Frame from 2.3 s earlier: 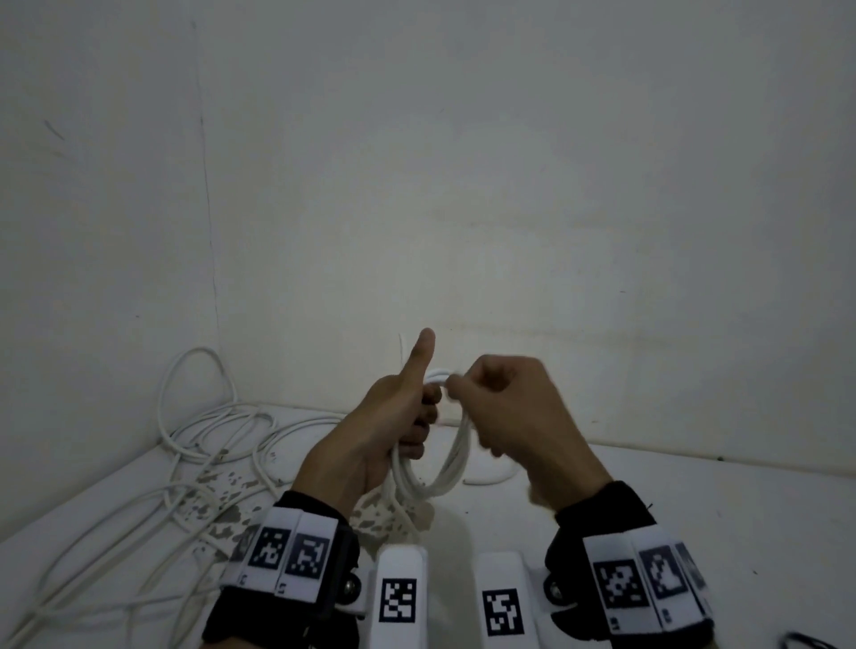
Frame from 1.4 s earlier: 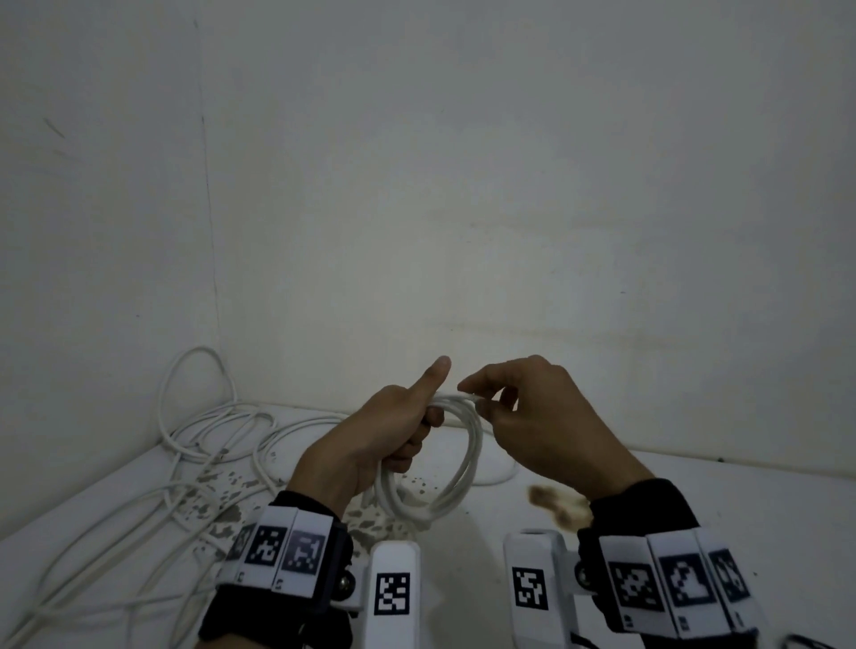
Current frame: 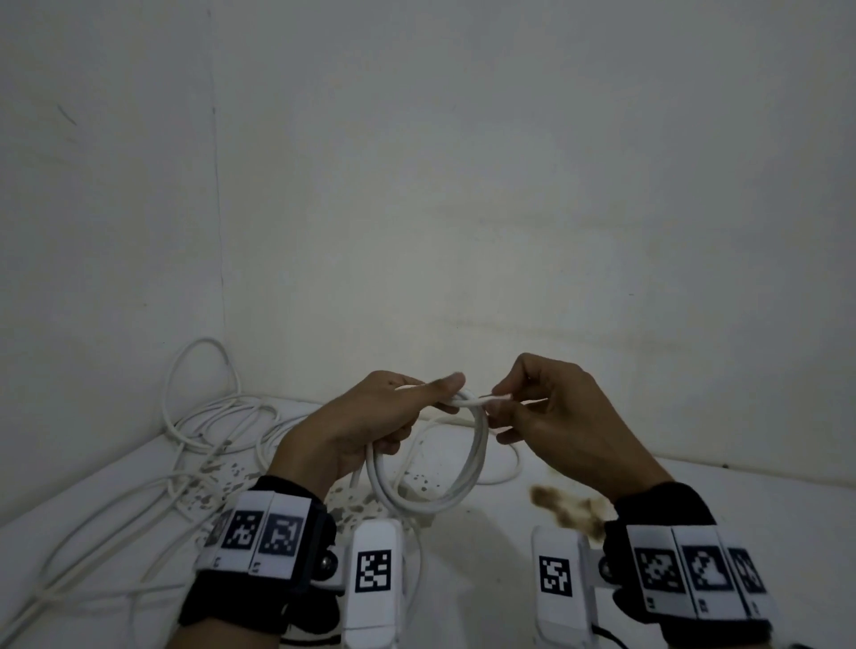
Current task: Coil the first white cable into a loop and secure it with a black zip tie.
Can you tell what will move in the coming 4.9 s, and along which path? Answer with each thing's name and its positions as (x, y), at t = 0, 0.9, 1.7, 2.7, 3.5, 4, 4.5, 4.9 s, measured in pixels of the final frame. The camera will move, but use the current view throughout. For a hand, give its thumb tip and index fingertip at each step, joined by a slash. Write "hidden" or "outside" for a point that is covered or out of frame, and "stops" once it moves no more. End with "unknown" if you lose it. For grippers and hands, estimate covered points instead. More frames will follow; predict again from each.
white cable: (428, 452) (440, 470) (481, 419) (490, 443) (477, 429) (464, 412) (449, 421) (461, 430)
left hand: (467, 370)/(462, 411) (446, 342)/(448, 429) (444, 346)/(453, 394) (452, 359)/(484, 408) (450, 344)/(467, 376) (428, 331)/(451, 365) (427, 337)/(437, 388) (446, 348)/(448, 397)
right hand: (486, 402)/(502, 407) (452, 413)/(454, 427) (504, 374)/(513, 382) (492, 375)/(496, 410) (493, 359)/(493, 399) (490, 377)/(501, 408) (488, 421)/(480, 426) (510, 436)/(497, 448)

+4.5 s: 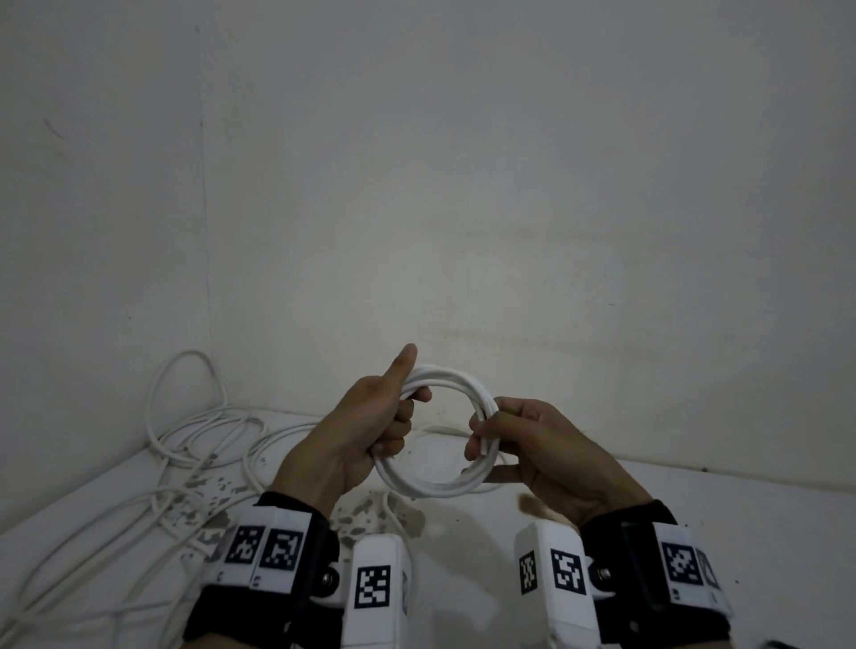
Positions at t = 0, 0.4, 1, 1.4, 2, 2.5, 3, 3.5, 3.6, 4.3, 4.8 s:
white cable: (437, 431) (448, 440) (474, 474) (520, 497) (668, 584) (780, 639) outside (765, 623) (713, 599) (504, 494) (497, 512)
black zip tie: hidden hidden hidden hidden hidden outside outside outside (776, 520) (506, 443) (519, 438)
left hand: (415, 349)/(425, 398) (434, 359)/(436, 407) (454, 382)/(460, 436) (511, 390)/(517, 456) (641, 481)/(654, 537) (729, 524)/(750, 582) (789, 549)/(817, 611) (727, 514)/(741, 568) (679, 495)/(688, 549) (496, 425)/(519, 428) (508, 429)/(508, 448)
right hand: (475, 431)/(467, 435) (496, 445)/(484, 457) (475, 396)/(476, 439) (521, 423)/(535, 478) (792, 579)/(819, 630) outside outside outside (769, 555)/(784, 567) (510, 479)/(511, 478) (528, 418)/(535, 426)

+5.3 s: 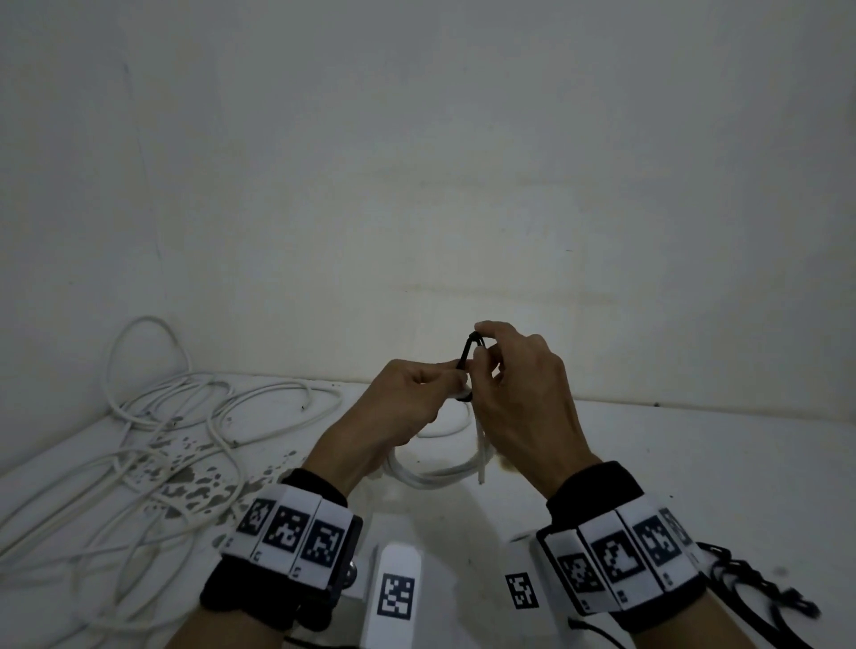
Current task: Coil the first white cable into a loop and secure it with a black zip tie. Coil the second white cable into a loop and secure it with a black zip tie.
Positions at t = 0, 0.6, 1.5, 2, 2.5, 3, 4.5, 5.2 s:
white cable: (437, 442) (424, 453) (429, 424) (475, 440) (400, 460) (442, 407) (612, 417) (613, 412)
black zip tie: (465, 359) (458, 380) (433, 365) (492, 364) (397, 431) (428, 382) (602, 396) (599, 395)
left hand: (462, 366)/(484, 368) (447, 380)/(468, 381) (421, 343)/(435, 390) (463, 349)/(484, 384) (392, 379)/(412, 410) (404, 341)/(413, 356) (576, 418)/(575, 425) (527, 389)/(526, 396)
right hand: (482, 347)/(470, 327) (475, 364)/(457, 343) (449, 374)/(455, 383) (505, 316)/(518, 331) (624, 208)/(630, 232) (490, 338)/(498, 335) (646, 401)/(647, 408) (624, 396)/(625, 407)

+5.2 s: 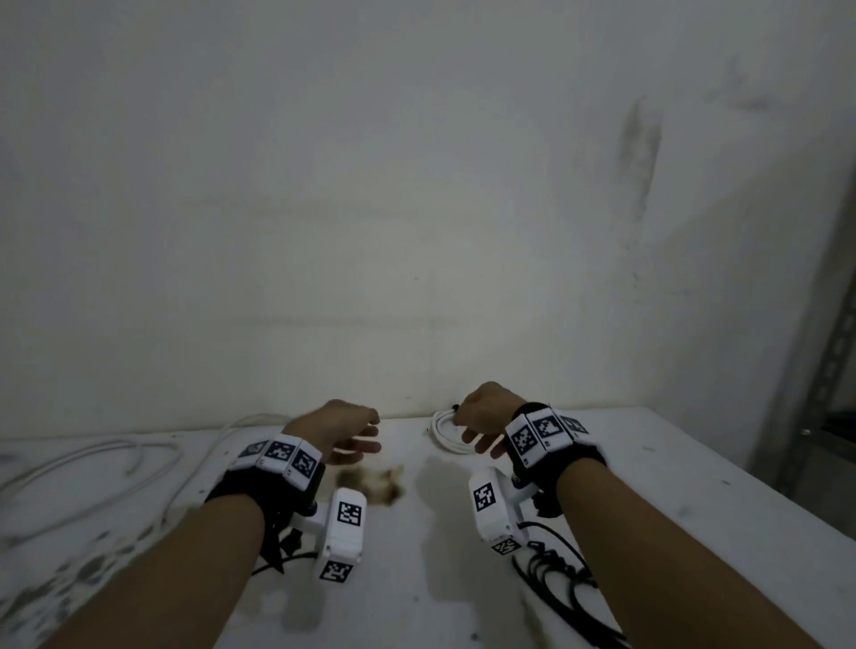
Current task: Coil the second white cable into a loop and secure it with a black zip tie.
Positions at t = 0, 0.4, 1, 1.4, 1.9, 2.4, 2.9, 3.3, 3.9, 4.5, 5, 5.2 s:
white cable: (171, 506) (171, 506) (171, 506) (121, 528) (330, 379) (362, 410) (263, 425) (311, 501) (303, 399) (294, 367) (271, 365) (287, 409)
left hand: (379, 419)/(380, 426) (246, 445)/(253, 450) outside outside (50, 377)/(33, 343) (88, 323)/(42, 376) (88, 307)/(121, 297) (236, 421)/(245, 451) (169, 379)/(136, 440) (148, 376)/(106, 436) (125, 372)/(85, 432) (175, 372)/(134, 432)
right hand: (464, 416)/(467, 424) (320, 478)/(328, 483) outside (6, 590)/(32, 581) (171, 265)/(183, 293) (243, 304)/(255, 339) (209, 448)/(233, 505) (201, 461)/(212, 443) (311, 362)/(319, 400) (357, 344)/(347, 394) (318, 377)/(287, 394) (234, 425)/(225, 418)

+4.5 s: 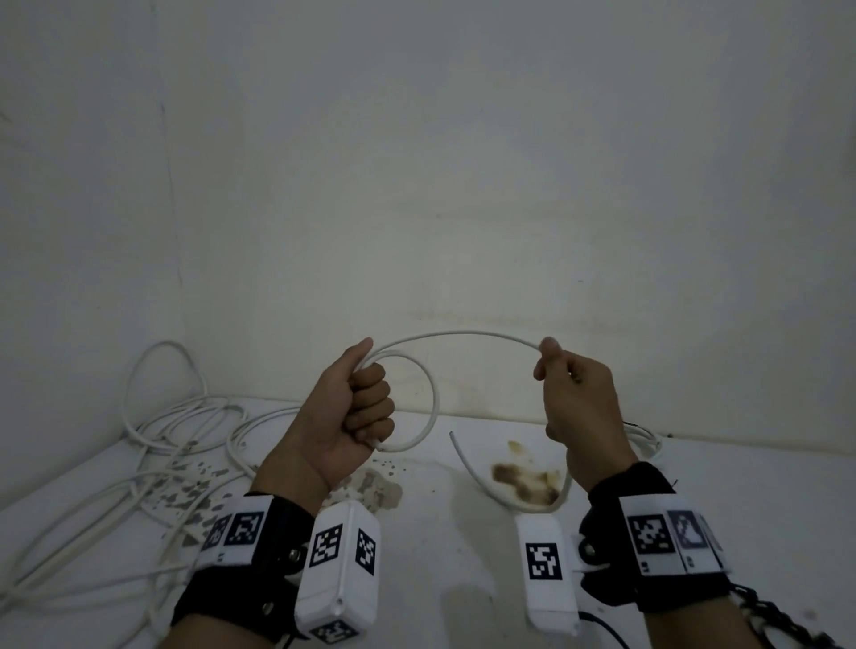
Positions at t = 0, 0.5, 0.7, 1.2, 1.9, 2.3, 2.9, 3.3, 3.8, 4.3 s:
white cable: (448, 361) (428, 359) (440, 400) (480, 400) (418, 411) (370, 381) (413, 379) (440, 469) (447, 432) (449, 419)
left hand: (374, 345)/(347, 389) (351, 341)/(331, 384) (390, 345)/(368, 389) (447, 356)/(405, 402) (357, 362)/(324, 393) (283, 354)/(285, 387) (376, 345)/(384, 381) (441, 372)/(438, 411) (417, 365)/(398, 408) (400, 359)/(384, 400)
right hand: (552, 334)/(539, 382) (516, 361)/(485, 374) (446, 395)/(438, 387) (490, 397)/(487, 390) (540, 359)/(562, 386) (465, 402)/(452, 408) (378, 459)/(388, 464) (419, 402)/(441, 392) (517, 395)/(526, 419) (506, 348)/(508, 385)

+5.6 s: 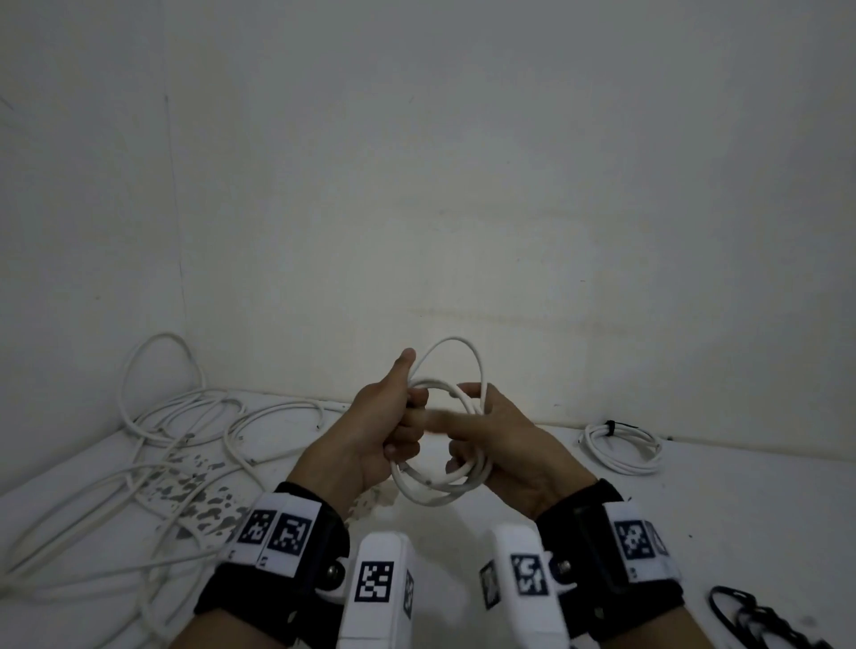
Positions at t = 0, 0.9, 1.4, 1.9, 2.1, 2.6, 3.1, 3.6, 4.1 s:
white cable: (444, 431) (368, 407) (359, 391) (403, 369) (423, 369) (431, 417) (420, 429) (414, 407) (416, 411)
left hand: (415, 348)/(410, 398) (331, 345)/(314, 388) (300, 336)/(305, 375) (369, 318)/(398, 358) (387, 313)/(403, 364) (367, 308)/(404, 384) (383, 306)/(412, 399) (358, 303)/(374, 367) (355, 306)/(382, 365)
right hand: (416, 418)/(442, 406) (482, 403)/(468, 378) (446, 402)/(432, 420) (365, 418)/(400, 428) (378, 423)/(411, 432) (456, 351)/(458, 364) (441, 368)/(457, 438) (407, 427)/(429, 449) (432, 385)/(426, 441)

